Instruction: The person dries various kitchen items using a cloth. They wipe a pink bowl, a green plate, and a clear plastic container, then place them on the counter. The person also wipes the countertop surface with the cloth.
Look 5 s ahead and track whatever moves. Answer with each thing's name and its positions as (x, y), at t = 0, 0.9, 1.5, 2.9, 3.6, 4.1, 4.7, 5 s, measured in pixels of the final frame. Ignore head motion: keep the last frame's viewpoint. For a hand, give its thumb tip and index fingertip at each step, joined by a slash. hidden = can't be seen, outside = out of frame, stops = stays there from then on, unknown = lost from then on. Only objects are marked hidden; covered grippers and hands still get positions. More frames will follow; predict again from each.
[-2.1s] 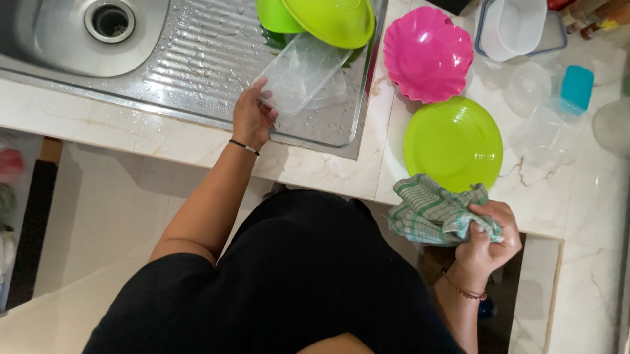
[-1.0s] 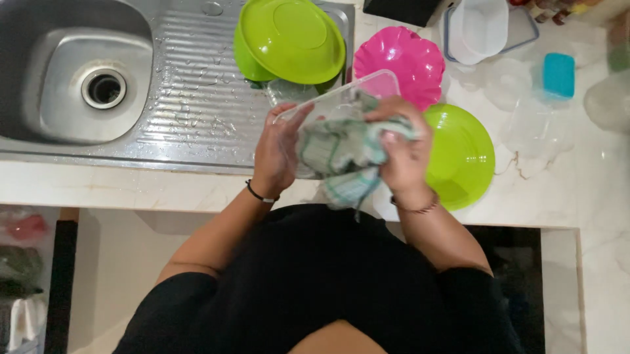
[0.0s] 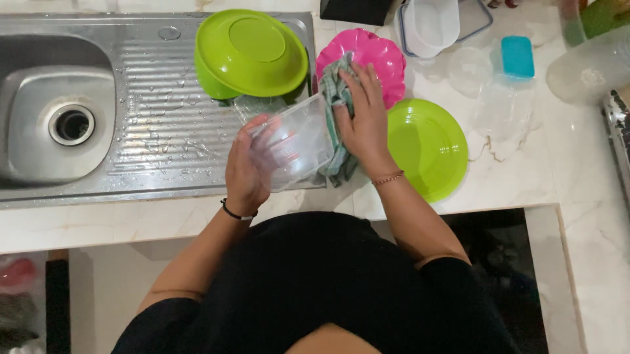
green checked cloth: (337, 113) (343, 125) (346, 133) (372, 113) (302, 170) (303, 171) (356, 151) (467, 165)
long clear plastic container: (303, 136) (314, 132) (309, 143) (326, 145) (346, 134) (350, 138) (326, 161) (357, 162)
left hand: (240, 133)/(264, 116) (245, 130)/(268, 115) (242, 135)/(267, 122) (271, 136)/(312, 117) (271, 135)/(303, 118) (277, 142)/(306, 126) (269, 141)/(313, 129) (282, 153)/(319, 137)
right hand: (335, 112)/(334, 75) (335, 132)/(334, 110) (355, 127)/(365, 82) (368, 111)/(378, 90) (302, 182)/(290, 169) (291, 184)/(292, 161) (342, 141)/(355, 119) (493, 155)/(500, 141)

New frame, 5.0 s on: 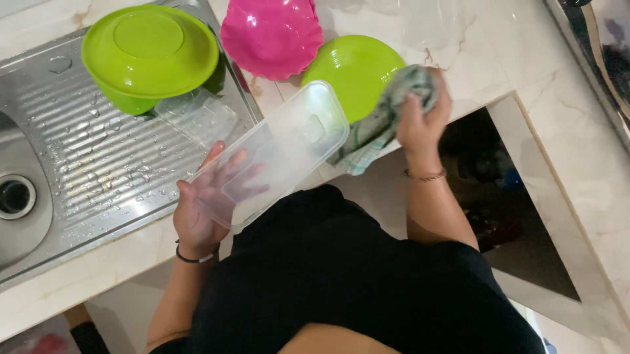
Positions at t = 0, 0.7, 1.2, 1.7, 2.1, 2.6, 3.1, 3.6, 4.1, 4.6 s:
green checked cloth: (392, 113) outside (511, 57) (534, 54) (533, 59) (537, 53) (546, 61) (540, 53) (533, 44) (531, 43)
long clear plastic container: (271, 155) (467, 95) (479, 89) (485, 90) (484, 88) (498, 73) (497, 77) (492, 76) (484, 80) (485, 80)
left hand: (177, 181)/(223, 143) (415, 86)/(425, 76) (442, 79)/(445, 77) (439, 83)/(450, 80) (435, 83)/(447, 79) (475, 98)/(467, 72) (470, 127)/(479, 113) (451, 82)/(451, 80) (444, 96)/(439, 92) (447, 96)/(441, 93)
right hand: (413, 94)/(415, 75) outside (494, 72)/(503, 49) (500, 70)/(506, 49) (498, 76)/(501, 60) (505, 63)/(509, 47) (581, 48)/(573, 41) (558, 50)/(572, 32) (497, 48)/(504, 26) (493, 49)/(502, 25)

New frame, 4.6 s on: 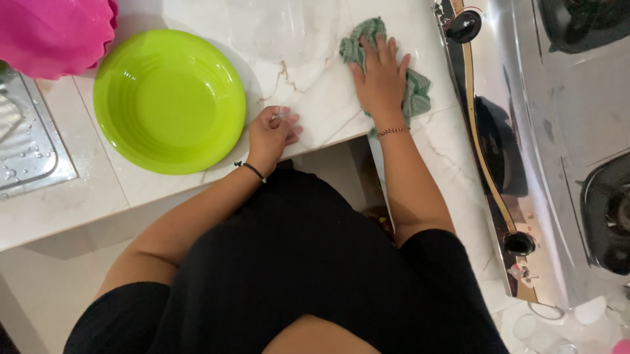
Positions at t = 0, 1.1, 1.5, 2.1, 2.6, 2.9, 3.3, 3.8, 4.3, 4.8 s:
green checked cloth: (386, 71) (368, 83) (386, 72) (355, 98) (365, 91) (378, 75) (431, 65) (343, 113) (370, 106) (398, 100)
long clear plastic container: (337, 105) (334, 107) (334, 108) (310, 125) (308, 124) (313, 116) (309, 117) (332, 114) (324, 130) (226, 204)
left hand: (293, 118)/(289, 112) (291, 121)/(290, 112) (294, 119)/(291, 113) (296, 122)/(297, 118) (296, 123)/(296, 117) (293, 119)/(291, 115) (290, 133)/(300, 120) (297, 152)/(306, 147) (302, 154)/(318, 140) (283, 154)/(292, 148)
right hand: (347, 69)/(358, 42) (323, 90)/(326, 71) (346, 62)/(355, 37) (316, 105)/(320, 82) (324, 98)/(329, 76) (341, 72)/(347, 46) (475, 49)/(470, 37) (305, 131)/(295, 107) (327, 111)/(329, 81) (376, 73)/(384, 56)

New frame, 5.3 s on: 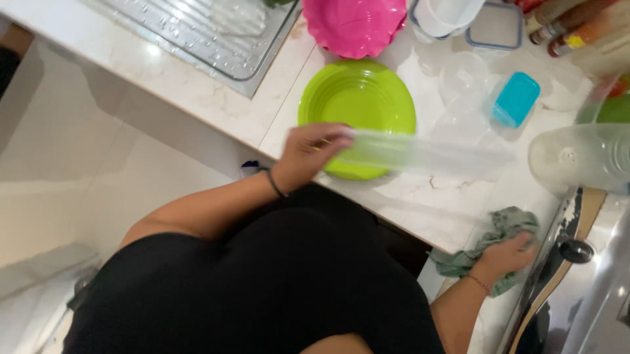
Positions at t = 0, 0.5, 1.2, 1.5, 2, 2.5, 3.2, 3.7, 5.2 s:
green checked cloth: (494, 248) (479, 274) (421, 308) (413, 268) (397, 250) (381, 246) (371, 244) (377, 210) (171, 154)
long clear plastic container: (418, 154) (301, 21) (318, 24) stops
lime green deep plate: hidden outside outside outside outside outside outside outside (169, 124)
left hand: (346, 144)/(350, 135) (242, 32)/(238, 22) (275, 58)/(271, 15) (253, 44)/outside outside outside outside outside (122, 129)/(147, 120)
right hand: (521, 229)/(521, 229) (528, 337)/(561, 316) outside (429, 310)/(464, 318) (422, 292)/(455, 291) (398, 288)/(435, 269) (396, 283)/(435, 271) (409, 236)/(430, 206) (152, 175)/(138, 147)

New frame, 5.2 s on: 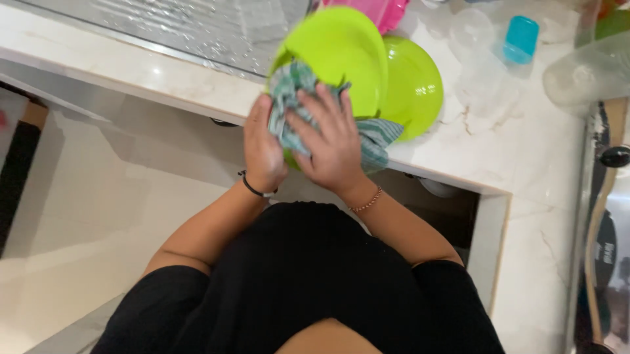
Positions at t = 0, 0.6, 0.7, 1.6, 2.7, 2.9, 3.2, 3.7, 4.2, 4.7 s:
green checked cloth: (317, 116) (242, 50) (265, 31) (367, 115) (477, 187) (561, 181) (413, 169) (418, 136) (406, 151) (394, 159)
lime green deep plate: (330, 79) outside outside outside (343, 79) (415, 134) (441, 155) (466, 162) (492, 167) (489, 160)
left hand: (265, 102)/(282, 93) (201, 31)/(227, 31) (218, 35)/(243, 41) outside/(266, 4) (303, 111)/(318, 102) (340, 139)/(353, 131) (355, 147)/(369, 143) (369, 154)/(378, 146) (378, 156)/(388, 148) (373, 154)/(381, 147)
right hand: (294, 144)/(288, 114) (228, 73)/(201, 25) (250, 47)/outside (381, 94)/(402, 84) (517, 184)/(512, 160) outside (407, 191)/(431, 136) (387, 147)/(409, 109) (381, 163)/(410, 126) (372, 173)/(399, 134)

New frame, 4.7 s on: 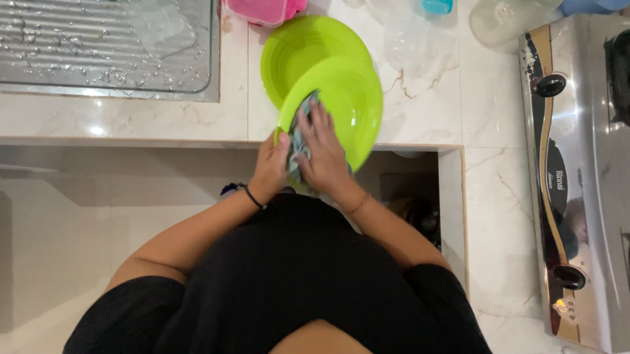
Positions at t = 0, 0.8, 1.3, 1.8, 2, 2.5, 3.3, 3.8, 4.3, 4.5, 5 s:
green checked cloth: (307, 136) (324, 123) (306, 134) (387, 94) (397, 98) (309, 120) (277, 164) (384, 184) (332, 105) (280, 139) (295, 102)
lime green deep plate: (330, 123) (339, 134) (325, 136) (295, 123) (300, 124) (310, 142) (287, 118) (301, 143) (308, 136) (303, 119) (282, 132)
left hand: (284, 136)/(295, 125) (294, 149)/(306, 133) (270, 144)/(289, 137) (239, 135)/(260, 124) (249, 137)/(270, 127) (259, 150)/(278, 148) (230, 127)/(252, 120) (239, 128)/(242, 96) (270, 130)/(276, 146) (247, 121)/(266, 127) (223, 126)/(236, 146)
right hand: (292, 154)/(301, 109) (315, 111)/(340, 71) (286, 150)/(282, 107) (399, 72)/(424, 58) (409, 100)/(446, 75) (310, 129)/(315, 87) (261, 205)/(267, 150) (374, 178)/(375, 163) (335, 134)/(351, 86) (272, 176)/(271, 138) (302, 122)/(294, 81)

